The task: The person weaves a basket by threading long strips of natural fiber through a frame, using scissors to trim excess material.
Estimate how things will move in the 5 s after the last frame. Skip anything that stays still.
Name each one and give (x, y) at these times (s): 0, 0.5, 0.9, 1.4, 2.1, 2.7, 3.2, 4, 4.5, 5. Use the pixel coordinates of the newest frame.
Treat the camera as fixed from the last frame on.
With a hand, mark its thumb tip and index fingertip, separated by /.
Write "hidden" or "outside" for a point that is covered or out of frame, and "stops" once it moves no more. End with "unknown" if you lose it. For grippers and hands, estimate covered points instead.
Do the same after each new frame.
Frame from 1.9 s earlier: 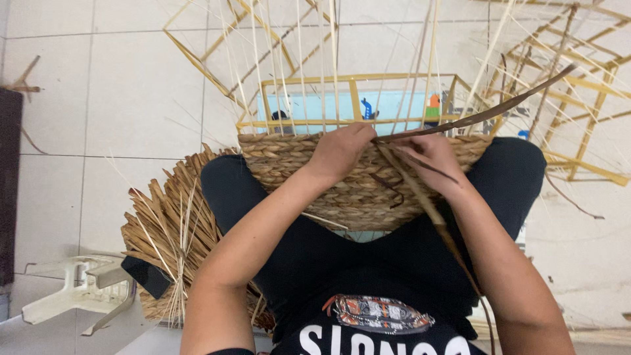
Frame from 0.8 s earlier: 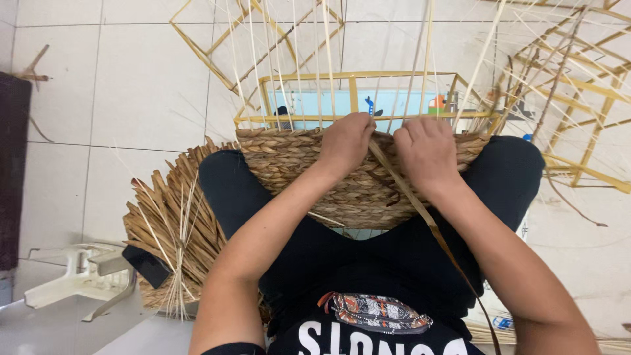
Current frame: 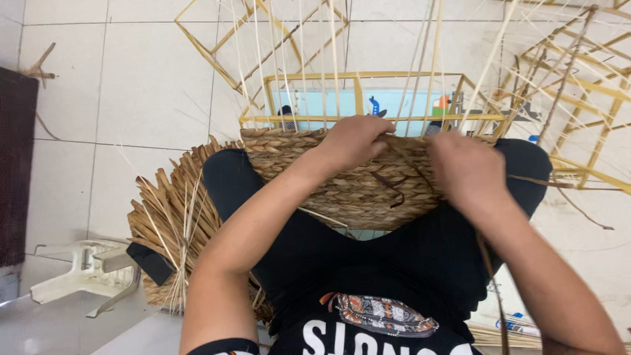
woven basket on yellow frame: (365, 177) (366, 178) (367, 177) (362, 179) (366, 177) (364, 178) (363, 177) (355, 170) (342, 172) (342, 172)
dark brown fiber strip: (523, 179) (509, 180) (524, 188) (504, 197) (482, 209) (467, 92) (489, 84) (420, 131) (444, 136) (491, 136)
tan-brown fiber strip: (481, 242) (270, 65) (348, 65) (397, 74) (537, 159) (559, 158) (550, 235) (418, 152) (437, 154) (482, 158)
bunch of thin pale sticks: (182, 261) (182, 261) (182, 261) (182, 261) (182, 261) (182, 261) (182, 261) (182, 261) (182, 261) (174, 239)
left hand: (383, 139)/(387, 130) (387, 134)/(388, 125) (387, 137)/(391, 133) (395, 131)/(389, 133) (402, 135)/(404, 130) (403, 132)/(401, 127) (401, 135)/(400, 131) (399, 131)/(403, 127) (289, 127)/(298, 114) (194, 220)/(186, 211)
right hand: (435, 151)/(439, 148) (400, 135)/(398, 132) (430, 141)/(435, 118) (433, 138)/(443, 141) (407, 170)/(413, 158) (463, 111)/(442, 116) (422, 130)/(421, 121) (426, 141)/(431, 122) (449, 149)/(462, 151) (519, 180)/(524, 178)

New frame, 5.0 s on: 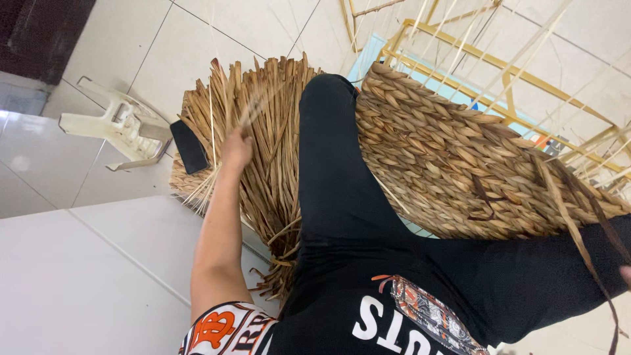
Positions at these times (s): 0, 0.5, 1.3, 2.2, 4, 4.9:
dark brown fiber strip: (595, 205) (598, 207) (597, 216) (603, 215) outside outside
tan-brown fiber strip: (570, 222) (573, 225) (575, 230) (577, 228) outside outside
wide golden fiber strip: hidden hidden hidden hidden (317, 90) (547, 226)
left hand: (252, 140)/(247, 128) (254, 137)/(243, 131) (243, 147)/(236, 140) (242, 127)/(236, 130) (315, 144)/(314, 137) (434, 138)/(433, 130)
right hand: (601, 260)/(605, 261) (596, 266)/(598, 264) (592, 271)/(599, 270) (601, 261)/(600, 267) (595, 264)/(606, 252) (610, 299)/(615, 289)

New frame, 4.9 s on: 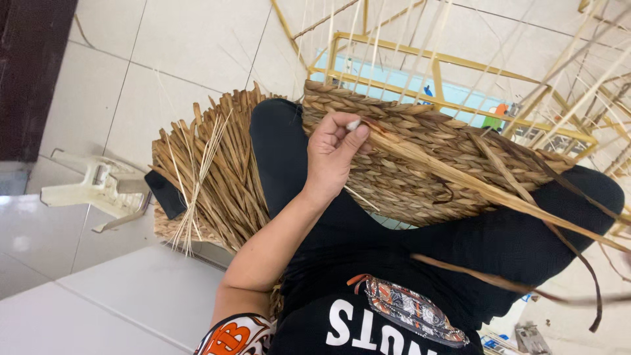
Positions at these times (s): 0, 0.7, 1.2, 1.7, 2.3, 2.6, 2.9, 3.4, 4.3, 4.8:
red-handled scissors: hidden hidden (564, 217) (536, 240) outside outside outside outside hidden hidden
wide golden fiber strip: (483, 187) (470, 156) (511, 188) (549, 234) (544, 222) (530, 238) (521, 239) (468, 221) (514, 138) (514, 133)
left hand: (367, 132)/(366, 125) (467, 172)/(468, 150) (482, 156)/(481, 145) (521, 201)/(522, 192) (529, 196)/(532, 186) (515, 210)/(518, 200) (511, 205)/(515, 199) (427, 152)/(430, 139) (494, 130)/(490, 125) (470, 117)/(468, 115)
right hand: (574, 237)/(577, 226) (471, 171)/(473, 161) (530, 180)/(525, 188) (474, 247)/(494, 256) (551, 293)/(575, 282) (508, 295)/(565, 237) (507, 279)/(552, 236) (594, 227)/(592, 225) (509, 153)/(516, 126) (533, 168)/(547, 137)

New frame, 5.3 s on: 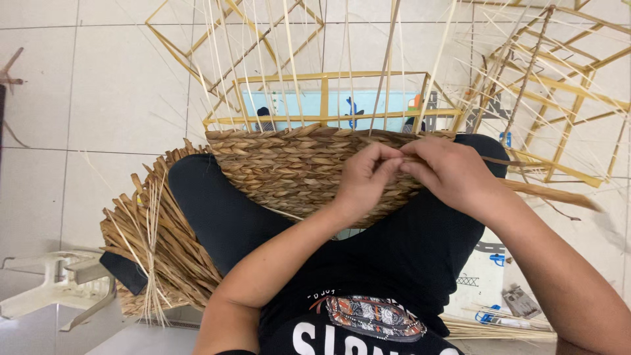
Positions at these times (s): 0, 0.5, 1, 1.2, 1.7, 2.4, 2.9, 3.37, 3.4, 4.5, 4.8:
dark brown fiber strip: (503, 162) (503, 162) (455, 142) (438, 135) (398, 118) (433, 112) (502, 149) (527, 181) (527, 181) (412, 135) (423, 226)
tan-brown fiber strip: (420, 173) (391, 154) hidden hidden hidden hidden hidden hidden hidden hidden (406, 228)
wide golden fiber strip: (537, 191) (501, 168) (477, 158) (485, 155) (489, 160) (394, 155) (420, 182) (426, 181) (425, 181) (474, 105) (469, 108)
left hand: (399, 160)/(399, 158) (369, 133)/(367, 129) (367, 130)/(363, 131) (369, 121)/(371, 111) (379, 128)/(379, 125) (380, 127)/(379, 125) (385, 126)/(379, 132) (386, 125)/(378, 123) (385, 125)/(378, 123) (392, 134)/(390, 125) (391, 132)/(387, 124)
right hand: (406, 170)/(406, 152) (398, 147)/(402, 142) (375, 137)/(382, 135) (392, 137)/(394, 132) (413, 127)/(415, 125) (432, 125)/(412, 125) (422, 131)/(425, 124) (424, 136)/(433, 133) (421, 136)/(430, 133) (413, 148)/(415, 139) (400, 168)/(400, 161)

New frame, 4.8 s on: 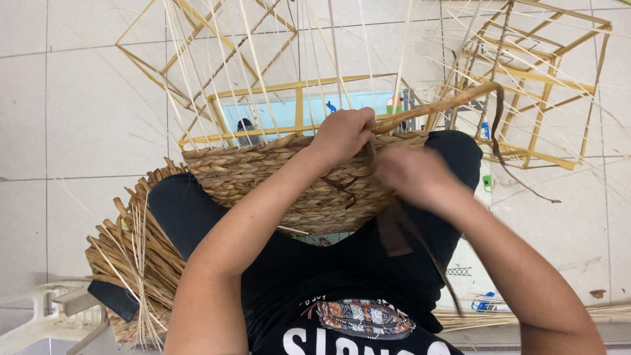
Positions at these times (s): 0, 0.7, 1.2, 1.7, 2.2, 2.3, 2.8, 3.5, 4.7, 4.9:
dark brown fiber strip: (409, 227) (392, 172) (422, 215) (387, 171) (417, 216) (419, 216) (416, 216) (472, 88) (523, 184) (537, 172)
tan-brown fiber strip: (392, 232) (411, 217) (426, 206) (427, 210) (428, 214) (430, 214) (430, 214) (449, 86) hidden hidden
wide golden fiber strip: (444, 105) (436, 83) (446, 108) (430, 93) (402, 135) (396, 136) (396, 140) (480, 149) (432, 166) (429, 169)
left hand: (371, 134)/(367, 128) (371, 130)/(366, 124) (370, 141)/(370, 131) (372, 132)/(366, 124) (371, 139)/(377, 135) (378, 133)/(376, 136) (380, 131)/(382, 126) (393, 133)/(393, 127) (394, 121)/(387, 126) (394, 119)/(388, 125)
right hand: (383, 169)/(383, 162) (405, 133)/(395, 141) (382, 124)/(381, 121) (394, 146)/(392, 150) (416, 122)/(418, 109) (406, 137)/(410, 123) (406, 144)/(412, 139) (406, 149)/(407, 145) (420, 134)/(429, 135) (422, 129)/(445, 132)

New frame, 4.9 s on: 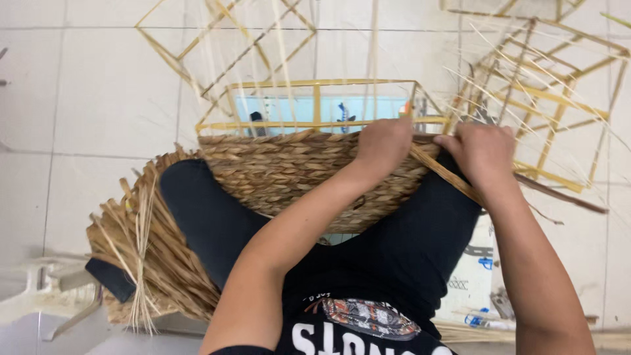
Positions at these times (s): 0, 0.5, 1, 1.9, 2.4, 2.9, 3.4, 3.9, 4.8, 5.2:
dark brown fiber strip: (547, 190) (469, 120) hidden hidden hidden (490, 130) (490, 130) (490, 130) (490, 130) (488, 145)
wide golden fiber strip: (446, 176) (463, 154) (402, 164) (426, 174) (426, 174) (426, 174) (426, 174) (430, 160) (411, 154) (425, 148)
slender tan fiber strip: hidden hidden hidden hidden (135, 188) (331, 235) (443, 189) (536, 186) (507, 167) (532, 178)
bunch of thin pale sticks: (141, 264) (141, 264) (121, 277) (135, 260) stops
left hand: (412, 126)/(406, 131) (158, 176)/(158, 173) (138, 244)/(124, 243) (195, 216)/(189, 217) (145, 203)/(145, 206) (277, 235)/(278, 231) (366, 184)/(363, 183) (411, 142)/(411, 139) (407, 125)/(401, 117) (408, 139)/(414, 128)
right hand: (438, 138)/(460, 143) (488, 139)/(485, 138) (414, 164)/(421, 158) (403, 180)/(407, 177) (378, 190)/(382, 184) (354, 240)/(343, 211) (440, 232)/(427, 215) (442, 159)/(443, 154) (416, 142)/(418, 136) (442, 155)/(449, 155)

